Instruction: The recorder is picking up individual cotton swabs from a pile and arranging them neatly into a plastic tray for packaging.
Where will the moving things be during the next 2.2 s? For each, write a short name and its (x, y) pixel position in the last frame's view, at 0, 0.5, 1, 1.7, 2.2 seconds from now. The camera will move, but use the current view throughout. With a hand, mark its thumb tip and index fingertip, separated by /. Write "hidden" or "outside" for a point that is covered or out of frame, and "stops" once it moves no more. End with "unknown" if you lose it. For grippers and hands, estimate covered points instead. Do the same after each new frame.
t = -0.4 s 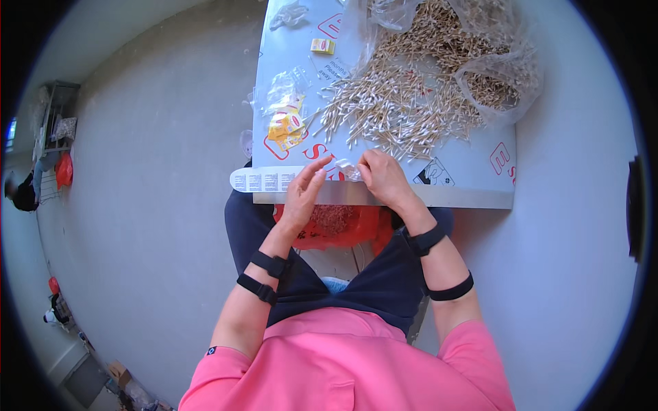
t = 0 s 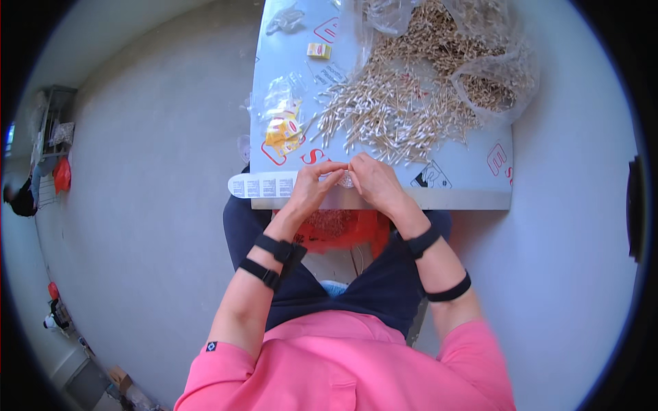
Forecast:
small clear bag of cotton swabs: (347, 178) (338, 195) (350, 225) (343, 174) (354, 201)
left hand: (345, 175)/(348, 161) (342, 212)/(330, 161) (351, 239)/(354, 226) (315, 218)/(306, 193) (358, 212)/(360, 190)
right hand: (350, 171)/(354, 168) (352, 193)/(350, 198) (361, 220)/(361, 216) (352, 165)/(356, 164) (365, 174)/(359, 167)

